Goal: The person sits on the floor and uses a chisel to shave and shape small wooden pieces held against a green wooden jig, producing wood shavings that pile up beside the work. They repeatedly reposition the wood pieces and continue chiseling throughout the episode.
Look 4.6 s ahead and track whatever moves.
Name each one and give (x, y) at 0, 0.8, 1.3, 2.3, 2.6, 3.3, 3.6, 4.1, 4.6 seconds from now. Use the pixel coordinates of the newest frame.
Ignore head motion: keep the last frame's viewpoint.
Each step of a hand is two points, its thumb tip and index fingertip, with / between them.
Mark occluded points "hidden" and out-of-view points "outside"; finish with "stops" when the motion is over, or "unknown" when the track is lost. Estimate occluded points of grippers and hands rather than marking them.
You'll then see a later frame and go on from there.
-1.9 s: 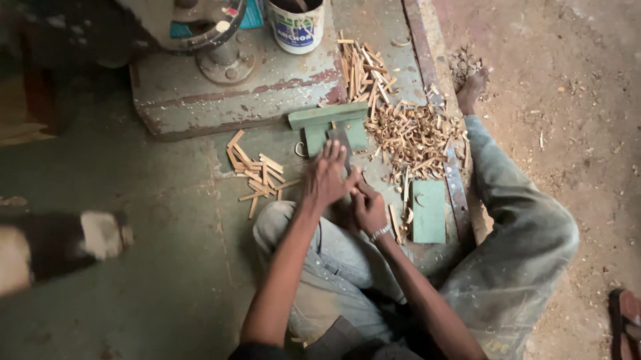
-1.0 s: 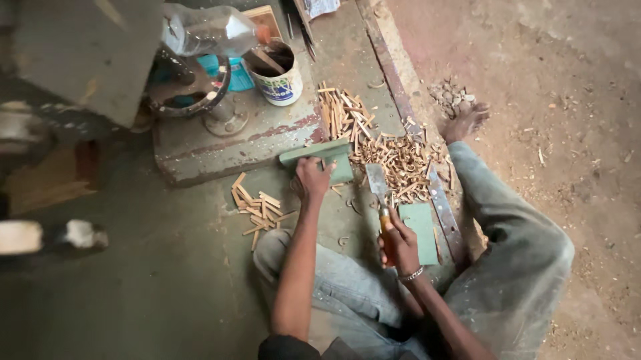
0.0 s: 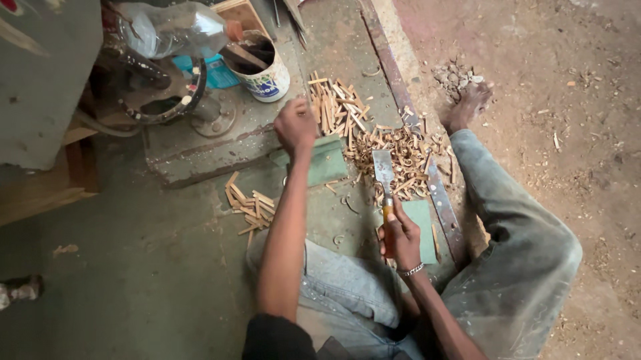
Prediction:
wide chisel with orange handle: (388, 198) (388, 194) (391, 187) (391, 195) (386, 200) (352, 215) (349, 207) (351, 211) (351, 212)
small wooden stick: hidden hidden (266, 201) (317, 165) (319, 162) stops
left hand: (308, 108)/(305, 102) (275, 201)/(277, 193) (274, 195)/(271, 179) (319, 151)/(318, 145) (319, 149)/(316, 145) (321, 188)/(323, 179) (340, 198)/(338, 184) (349, 206)/(343, 190) (349, 206)/(343, 190)
right hand: (390, 215)/(393, 196) (390, 212)/(394, 191) (392, 205)/(395, 186) (391, 210)/(396, 189) (387, 217)/(392, 195) (357, 229)/(357, 207) (350, 220)/(351, 198) (355, 224)/(355, 205) (356, 226)/(356, 206)

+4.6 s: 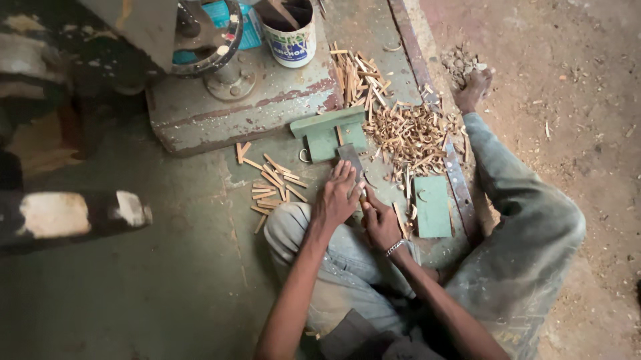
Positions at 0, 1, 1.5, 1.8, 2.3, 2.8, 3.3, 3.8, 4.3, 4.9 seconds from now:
wide chisel with orange handle: (361, 190) (365, 166) (361, 188) (364, 187) (366, 193) (359, 178) (348, 165) (378, 175) (372, 184) (358, 187)
small wooden stick: (340, 135) (324, 149) (340, 133) (340, 133) (340, 133) (340, 133) (340, 133) (343, 133) (338, 137) (339, 130)
left hand: (359, 184)/(352, 168) (325, 148)/(327, 137) (352, 174)/(352, 163) (361, 181)/(356, 167) (362, 185)/(359, 171) (358, 166)/(355, 148) (355, 149)/(349, 132) (342, 125)/(336, 125) (328, 131)/(330, 131) (356, 177)/(353, 164)
right hand: (366, 204)/(365, 184) (367, 173)/(366, 155) (367, 203)/(367, 184) (369, 206)/(369, 186) (371, 211)/(371, 194) (359, 189)/(362, 171) (345, 156)/(345, 150) (385, 188)/(382, 172) (375, 197)/(374, 179) (363, 203)/(364, 185)

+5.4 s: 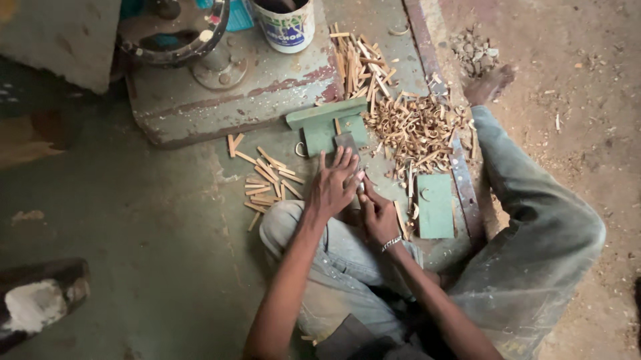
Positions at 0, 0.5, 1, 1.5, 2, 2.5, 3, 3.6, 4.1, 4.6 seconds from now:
wide chisel with orange handle: (359, 182) (359, 165) (394, 179) (409, 174) (407, 176) (407, 178) (388, 186) (356, 188) stops
small wooden stick: hidden hidden hidden hidden hidden (311, 155) (339, 133) stops
left hand: (361, 174)/(356, 155) (335, 148)/(336, 134) (335, 126)/(329, 124) (325, 46)/(307, 46) (264, 166)/(266, 158) (304, 140)/(303, 134) (328, 118)/(325, 118) (353, 172)/(347, 159) (362, 182)/(350, 162) (362, 168)/(352, 151)
right hand: (361, 191)/(364, 170) (364, 173)/(362, 154) (396, 200)/(398, 180) (407, 194)/(413, 175) (406, 194)/(412, 175) (406, 194)/(412, 176) (387, 209)/(391, 187) (361, 204)/(363, 183) (364, 206)/(366, 186) (362, 198)/(364, 178)

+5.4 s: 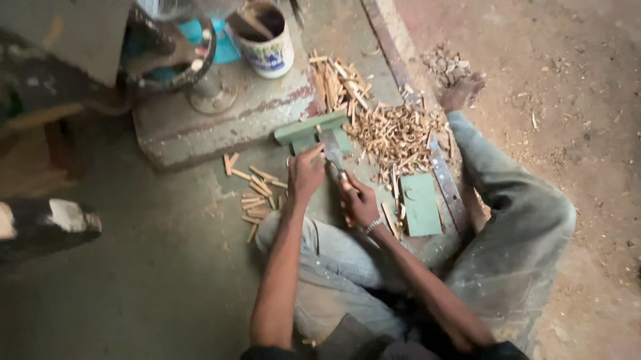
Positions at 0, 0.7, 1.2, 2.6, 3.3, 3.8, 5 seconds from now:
wide chisel with orange handle: (342, 174) (392, 168) (393, 174) (409, 177) (411, 181) (351, 194) (352, 197)
small wooden stick: (319, 131) (333, 166) (344, 160) hidden hidden hidden hidden
left hand: (325, 151)/(323, 139) (318, 172)/(315, 162) (316, 170)/(318, 164) (261, 186)/(264, 181) (309, 135)/(305, 136) (315, 170)/(313, 165) (359, 186)/(340, 169)
right hand: (342, 180)/(338, 165) (394, 187)/(395, 167) (393, 190)/(395, 171) (407, 192)/(413, 171) (407, 200)/(413, 179) (353, 210)/(356, 188) (357, 210)/(359, 191)

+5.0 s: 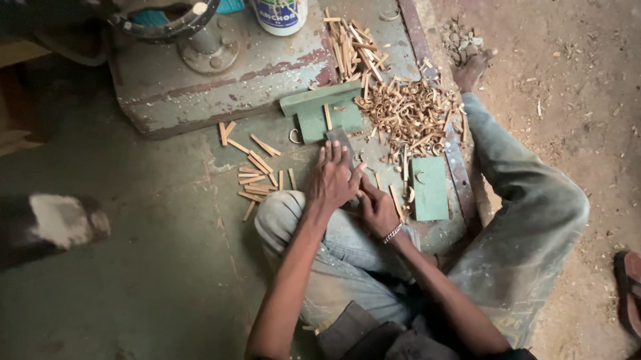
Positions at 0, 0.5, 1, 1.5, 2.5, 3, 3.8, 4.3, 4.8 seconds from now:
wide chisel with orange handle: (354, 176) (344, 159) (369, 156) (383, 179) (354, 181) (345, 178) (346, 172) (338, 148) (343, 172)
small wooden stick: (327, 117) (327, 117) (327, 117) (354, 111) (325, 114) stops
left hand: (362, 166)/(342, 146) (355, 140)/(332, 122) (312, 136)/(310, 128) (339, 112)/(342, 107) (324, 136)/(325, 125) (348, 164)/(339, 150) (349, 155)/(338, 138) (314, 122)/(310, 106) (330, 160)/(328, 147)
right hand: (359, 191)/(361, 171) (346, 166)/(343, 147) (372, 170)/(370, 150) (387, 199)/(387, 179) (360, 199)/(360, 177) (351, 195)/(352, 174) (346, 181)/(348, 159) (337, 152)/(332, 133) (347, 187)/(345, 166)

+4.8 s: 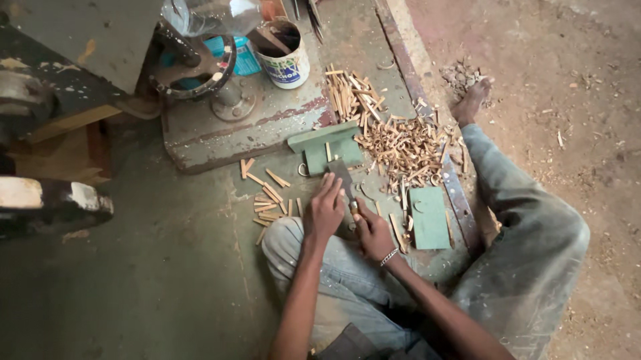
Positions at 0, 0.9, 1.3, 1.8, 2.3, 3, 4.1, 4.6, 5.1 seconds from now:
wide chisel with orange handle: (353, 203) (397, 184) (411, 180) (419, 180) (415, 178) (418, 175) (363, 211) stops
small wooden stick: (329, 151) (340, 177) hidden hidden hidden hidden hidden hidden hidden
left hand: (340, 192)/(339, 180) (336, 182)/(336, 169) (333, 121)/(332, 122) (275, 177)/(277, 169) (273, 180)/(269, 181) (273, 179)/(266, 180) (336, 183)/(334, 177) (360, 199)/(352, 185) (365, 199)/(351, 184)
right hand: (356, 217)/(356, 198) (398, 201)/(400, 183) (410, 198)/(416, 179) (415, 195)/(423, 178) (410, 197)/(420, 175) (408, 194)/(424, 173) (368, 227)/(369, 206) stops

